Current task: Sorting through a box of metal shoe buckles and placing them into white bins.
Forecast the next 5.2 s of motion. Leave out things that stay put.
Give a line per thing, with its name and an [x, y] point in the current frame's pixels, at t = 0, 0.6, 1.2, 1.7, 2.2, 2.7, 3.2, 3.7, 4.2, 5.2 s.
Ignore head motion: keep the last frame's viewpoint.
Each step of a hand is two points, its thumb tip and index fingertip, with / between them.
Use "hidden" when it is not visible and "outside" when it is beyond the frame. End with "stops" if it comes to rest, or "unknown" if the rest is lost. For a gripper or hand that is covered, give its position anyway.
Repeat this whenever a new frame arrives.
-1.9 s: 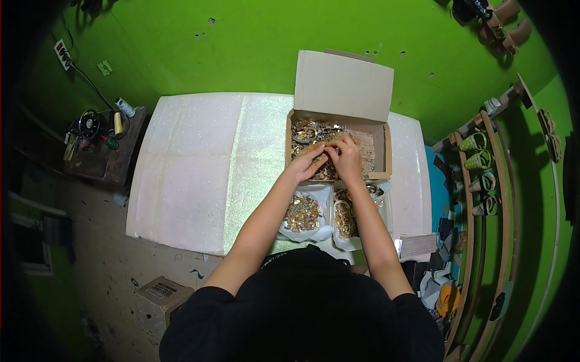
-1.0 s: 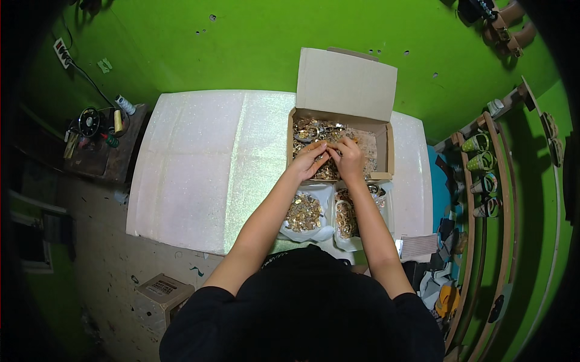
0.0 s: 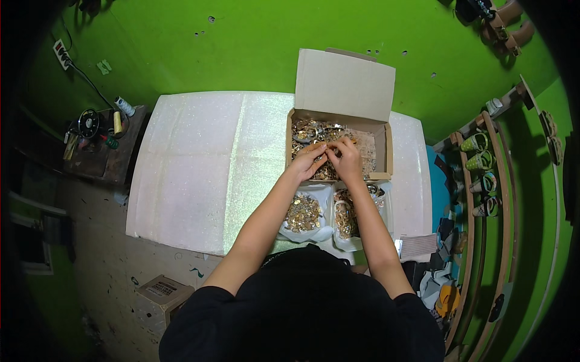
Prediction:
small metal buckle: [326, 147] [315, 192] hidden hidden hidden hidden hidden hidden hidden hidden
right hand: [331, 149]/[333, 146] [319, 187]/[320, 184] [328, 147]/[330, 143] [326, 146]/[329, 143] [329, 146]/[331, 143] [330, 146]/[331, 144] [329, 147]/[330, 145] stops

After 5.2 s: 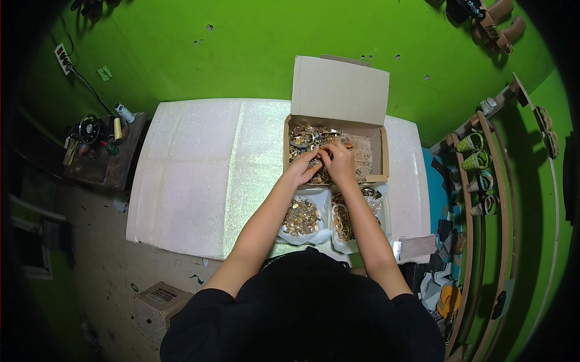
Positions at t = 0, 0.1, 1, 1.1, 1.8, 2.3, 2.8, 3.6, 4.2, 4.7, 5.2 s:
small metal buckle: [319, 149] [320, 149] [312, 194] [312, 203] hidden hidden hidden hidden hidden hidden hidden
left hand: [315, 146]/[320, 149] [315, 147]/[320, 149] [304, 147]/[323, 148] [305, 148]/[324, 148] [305, 147]/[314, 150] [305, 148]/[319, 149] [302, 145]/[322, 146] [306, 147]/[317, 150] [319, 149]/[323, 154] stops
right hand: [322, 151]/[325, 148] [322, 151]/[325, 149] [314, 192]/[316, 188] [314, 203]/[316, 199] [313, 164]/[313, 156] [317, 158]/[316, 155] [317, 167]/[318, 164] [322, 152]/[322, 151] [330, 155]/[333, 151] stops

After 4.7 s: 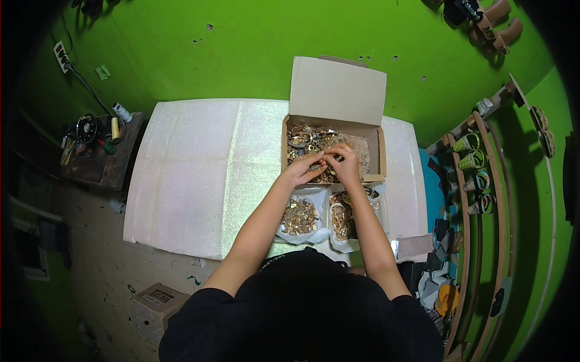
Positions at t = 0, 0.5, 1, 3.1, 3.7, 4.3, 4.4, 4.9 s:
handful of small metal buckles: [314, 167] [313, 166] [313, 165] [313, 165] [309, 163] [308, 161] [305, 162] [302, 161]
left hand: [320, 152]/[323, 156] [320, 152]/[322, 155] [318, 151]/[322, 153] [319, 154]/[323, 154] [311, 148]/[317, 153] [305, 146]/[319, 147] stops

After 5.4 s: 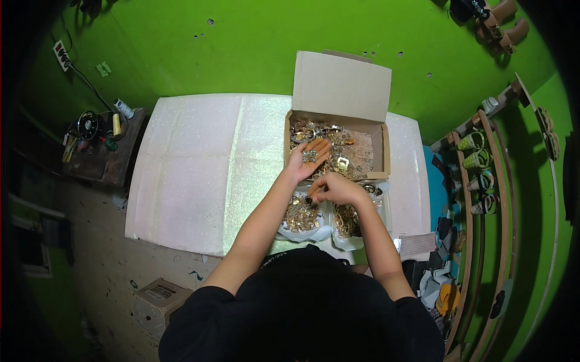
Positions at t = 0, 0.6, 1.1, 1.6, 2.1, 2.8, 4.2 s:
left hand: [306, 141]/[321, 141] [306, 141]/[319, 142] [317, 143]/[323, 146] [317, 144]/[322, 145] [318, 145]/[322, 146] [315, 141]/[319, 144] [308, 143]/[323, 140]
right hand: [318, 198]/[314, 195] [312, 159]/[314, 155] [324, 147]/[328, 143] [327, 147]/[328, 143] [326, 151]/[328, 147] [325, 149]/[327, 146] [312, 161]/[312, 153]

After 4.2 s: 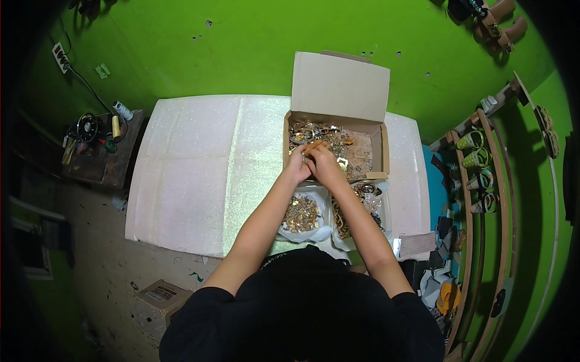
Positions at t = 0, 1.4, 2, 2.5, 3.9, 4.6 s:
right hand: [310, 161]/[310, 154] [305, 160]/[305, 150] [310, 149]/[309, 149] [324, 158]/[320, 157] [318, 148]/[317, 148] [320, 147]/[322, 145]

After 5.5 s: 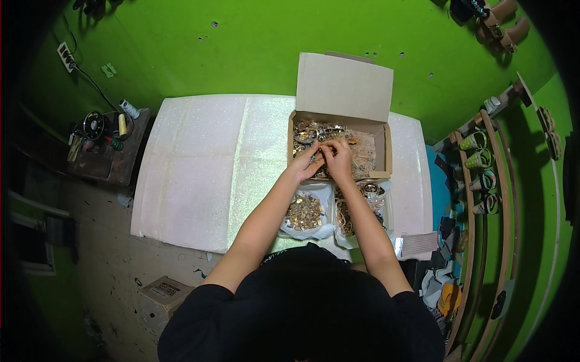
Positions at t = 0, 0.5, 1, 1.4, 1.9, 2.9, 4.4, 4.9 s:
small metal buckle: [320, 145] [318, 147] [322, 150] [316, 198] hidden hidden hidden hidden
right hand: [325, 147]/[326, 145] [321, 151]/[324, 148] [325, 152]/[326, 149] [320, 199]/[319, 194] [321, 159]/[326, 151] [317, 156]/[328, 142] [331, 152]/[332, 144] [328, 144]/[330, 140]

